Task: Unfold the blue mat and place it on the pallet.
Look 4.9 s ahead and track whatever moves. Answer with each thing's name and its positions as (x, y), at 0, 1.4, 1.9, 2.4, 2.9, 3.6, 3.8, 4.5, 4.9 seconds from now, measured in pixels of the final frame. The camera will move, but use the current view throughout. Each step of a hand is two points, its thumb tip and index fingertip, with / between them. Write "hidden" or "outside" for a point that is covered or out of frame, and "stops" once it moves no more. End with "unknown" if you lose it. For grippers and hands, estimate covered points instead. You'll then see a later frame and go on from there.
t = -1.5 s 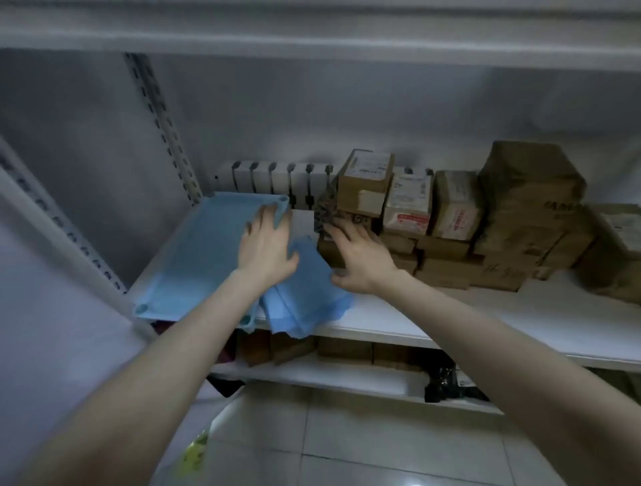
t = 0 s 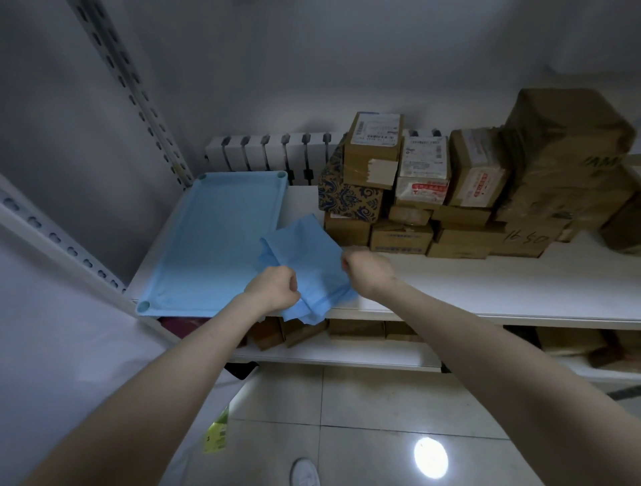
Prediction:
blue and white mat: (309, 267) (285, 293) (276, 304) (275, 265) (226, 236) (189, 208) (178, 203) (199, 233) (199, 239)
left hand: (293, 290)/(292, 289) (258, 212)/(263, 206) (215, 163)/(230, 187) (135, 186)/(141, 177) (66, 165)/(82, 162) (95, 210)/(95, 210) (106, 215)/(109, 220) (129, 247)/(119, 238) (167, 254)/(167, 238)
right hand: (352, 266)/(346, 268) (319, 181)/(321, 187) (306, 219)/(306, 208) (361, 178)/(354, 179) (297, 149)/(288, 138) (190, 102)/(193, 95) (187, 89)/(185, 70) (251, 217)/(252, 213) (246, 238)/(251, 225)

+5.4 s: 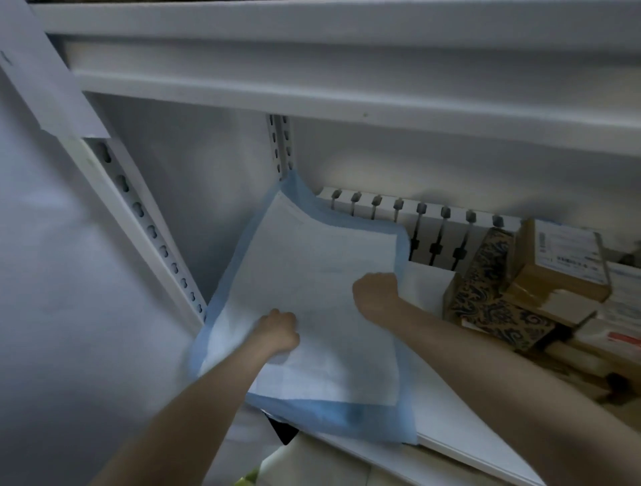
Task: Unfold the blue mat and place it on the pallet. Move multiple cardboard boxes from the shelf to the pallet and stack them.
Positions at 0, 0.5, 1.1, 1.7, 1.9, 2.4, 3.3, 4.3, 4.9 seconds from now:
blue and white mat: (316, 316) (331, 339) (340, 350) (337, 349) (330, 348) (332, 349) (334, 348) (351, 344) (339, 348)
left hand: (293, 332)/(289, 320) (289, 334)/(282, 313) (276, 320)/(262, 300) (263, 316)/(241, 303) (260, 303)/(237, 282) (279, 321)/(274, 308) (312, 344)/(303, 329) (354, 323)/(352, 312) (470, 298)/(479, 303)
right hand: (365, 294)/(364, 291) (380, 322)/(381, 334) (401, 324)/(402, 332) (397, 307)/(396, 300) (396, 276)/(392, 275) (387, 310)/(396, 296) (350, 342)/(359, 311) (410, 295)/(405, 287) (510, 258)/(588, 230)

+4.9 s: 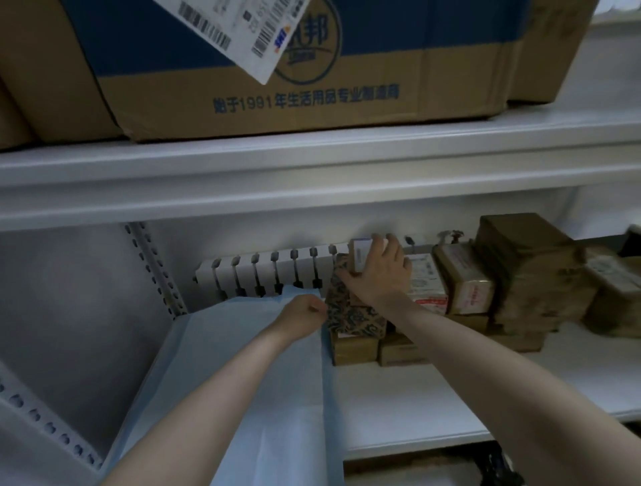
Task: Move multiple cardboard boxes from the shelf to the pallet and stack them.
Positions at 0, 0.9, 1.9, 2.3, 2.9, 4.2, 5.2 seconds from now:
brown box with blue-edged white label: (371, 263) (346, 264) (280, 371) (229, 325) (220, 324) (227, 320) (227, 320)
blue floral patterned box: (351, 306) (351, 306) (351, 306) (351, 306) (351, 306) (358, 292) (347, 264)
left hand: (323, 310)/(331, 311) (314, 264)/(305, 277) (227, 361)/(218, 371) (176, 371)/(182, 368) (189, 387)/(188, 375) (348, 287)/(344, 306) (289, 281)/(290, 287)
right hand: (341, 271)/(376, 237) (378, 239)/(356, 262) (302, 384)/(289, 335) (247, 346)/(253, 300) (239, 337)/(240, 307) (358, 298)/(363, 280) (350, 284)/(371, 240)

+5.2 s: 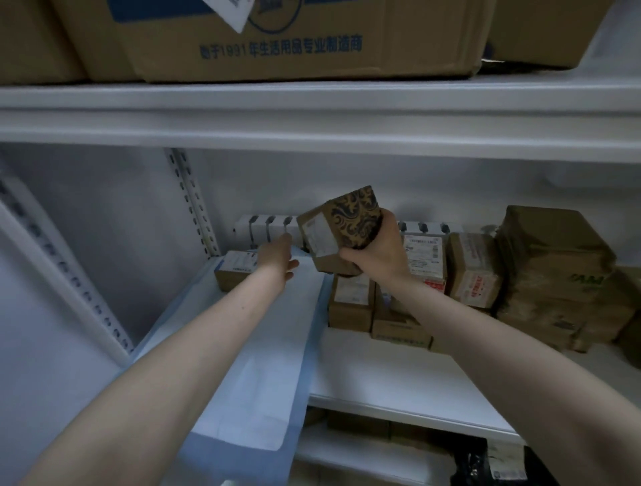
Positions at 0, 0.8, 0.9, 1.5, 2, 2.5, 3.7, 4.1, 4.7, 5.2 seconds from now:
blue floral patterned box: (340, 229) (285, 283) (280, 288) (263, 300) (240, 283) (216, 315) (275, 276) (252, 245) (195, 317) (197, 306)
left hand: (284, 236)/(288, 243) (247, 276)/(245, 279) (235, 274)/(232, 279) (215, 275)/(219, 284) (202, 252)/(219, 284) (211, 289)/(208, 295) (243, 283)/(242, 290) (217, 238)/(228, 252) (192, 295)/(187, 304) (196, 294)/(190, 294)
right hand: (334, 247)/(369, 211) (317, 257)/(315, 274) (312, 255)/(310, 278) (297, 280)/(304, 294) (277, 316)/(280, 262) (287, 295)/(287, 281) (286, 272)/(304, 286) (268, 251)/(293, 239) (220, 309)/(223, 317) (215, 310)/(227, 314)

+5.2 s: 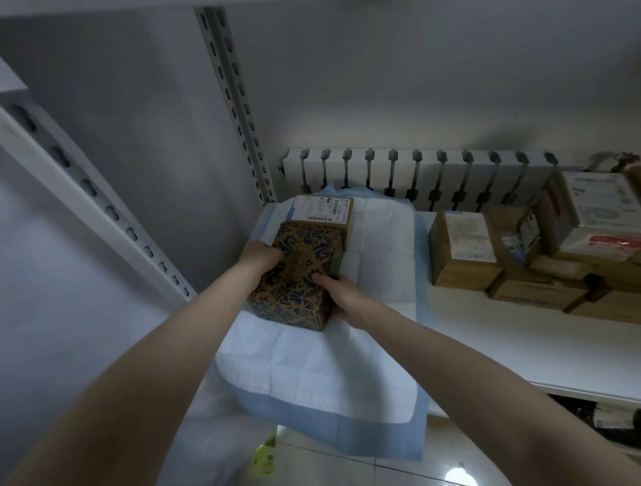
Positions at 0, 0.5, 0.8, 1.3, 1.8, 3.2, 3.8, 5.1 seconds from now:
blue floral patterned box: (297, 274) (306, 279) (310, 269) stops
brown box with pale label: (465, 250) (465, 250) (460, 246) (456, 239) (462, 215) (408, 216) (385, 212) (372, 220)
left hand: (282, 255)/(279, 256) (329, 250)/(338, 252) (405, 244)/(405, 247) (420, 236)/(415, 237) (423, 223)/(418, 227) (445, 196)/(411, 218) (344, 220)/(337, 220) (334, 238)/(331, 243)
right hand: (310, 274)/(317, 276) (363, 258)/(361, 250) (443, 244)/(478, 238) (435, 244)/(491, 228) (490, 191)/(489, 203) (409, 236)/(430, 198) (400, 209)/(397, 220) (340, 231)/(384, 215)

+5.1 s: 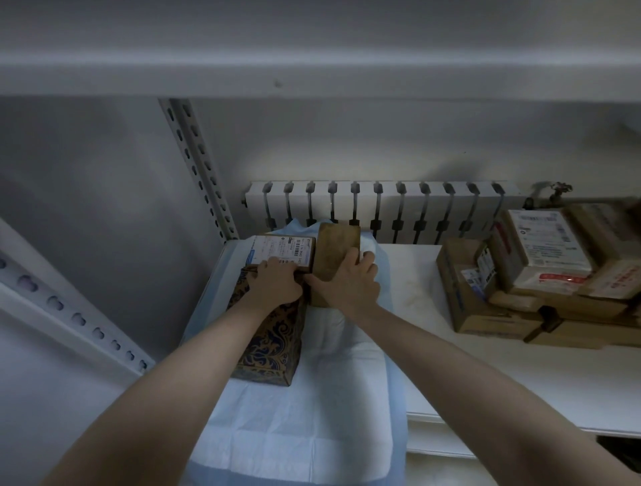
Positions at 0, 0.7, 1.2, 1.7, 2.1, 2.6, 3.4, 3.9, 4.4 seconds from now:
brown box with pale label: (335, 261) (338, 265) (382, 282) stops
box with white label and red-printed tape: (541, 251) (541, 251) (538, 246) (539, 248) (483, 235) (448, 239) (438, 265) (437, 278) (365, 238)
left hand: (297, 281)/(295, 284) (331, 277)/(331, 277) (429, 271)/(426, 260) (475, 274)/(469, 267) (459, 264)/(447, 261) (431, 244)/(413, 241) (400, 262)/(402, 271) (459, 280)/(421, 269) (321, 262)/(306, 271)
right hand: (302, 275)/(347, 255) (378, 278)/(383, 249) (504, 242)/(561, 214) (507, 252)/(563, 229) (517, 227)/(512, 217) (512, 231)/(471, 246) (474, 298)/(461, 267) (465, 321)/(474, 245) (381, 277)/(394, 218)

